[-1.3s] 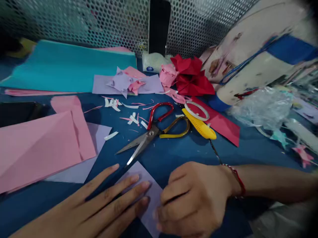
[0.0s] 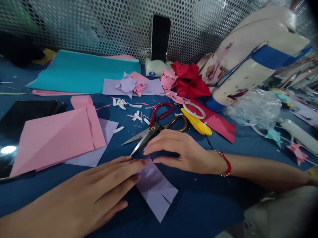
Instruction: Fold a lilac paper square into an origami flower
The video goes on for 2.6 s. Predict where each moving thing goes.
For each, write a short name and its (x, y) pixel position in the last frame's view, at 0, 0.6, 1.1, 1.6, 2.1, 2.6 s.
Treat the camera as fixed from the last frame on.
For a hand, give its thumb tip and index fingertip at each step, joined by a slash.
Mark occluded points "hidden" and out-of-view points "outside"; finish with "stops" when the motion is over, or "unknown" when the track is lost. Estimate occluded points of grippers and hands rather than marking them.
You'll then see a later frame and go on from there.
folded lilac origami paper: (154, 187) (145, 182) stops
left hand: (125, 197)/(141, 180) (137, 216)/(144, 183) outside/(146, 194) outside/(148, 195) stops
right hand: (150, 163)/(144, 158) (148, 153)/(139, 154) (145, 161)/(147, 162) (146, 167)/(145, 163) (142, 161)/(139, 160) (144, 160)/(147, 164)

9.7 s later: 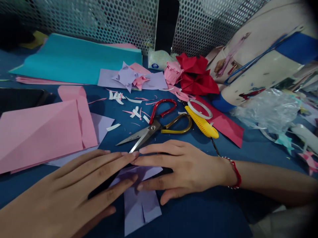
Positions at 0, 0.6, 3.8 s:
left hand: (101, 191)/(135, 179) (116, 220)/(132, 184) unknown
right hand: (151, 205)/(133, 186) (151, 206)/(133, 185) (152, 192)/(154, 176)

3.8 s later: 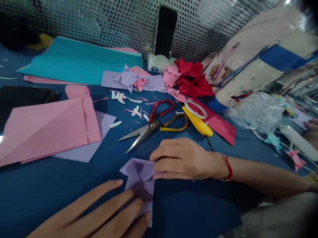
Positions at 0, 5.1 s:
folded lilac origami paper: (141, 186) (148, 185)
right hand: (151, 182)/(153, 170) (147, 171)/(149, 172)

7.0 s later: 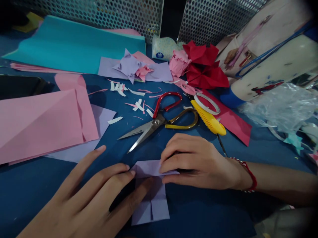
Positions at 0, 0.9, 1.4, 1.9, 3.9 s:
folded lilac origami paper: (152, 190) (152, 189) (152, 190) (153, 190) (157, 182)
left hand: (138, 233)/(153, 181) (126, 212)/(146, 191) (126, 211)/(147, 188) (129, 213)/(147, 191) unknown
right hand: (156, 181)/(160, 175) (163, 177)/(158, 174) (161, 176)/(160, 176) (176, 176)/(162, 175) (176, 176)/(164, 166)

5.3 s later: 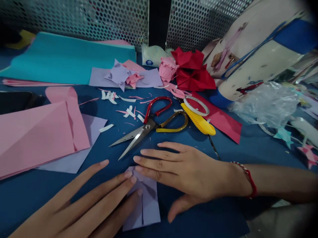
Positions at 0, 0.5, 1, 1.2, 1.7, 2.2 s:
folded lilac origami paper: (144, 197) (144, 193) (142, 189) (141, 189) (144, 192) (148, 171)
right hand: (156, 224)/(133, 171) outside/(152, 164) (162, 191)/(152, 167) (146, 175)/(150, 163) (138, 177)/(146, 174) (122, 157)/(131, 153)

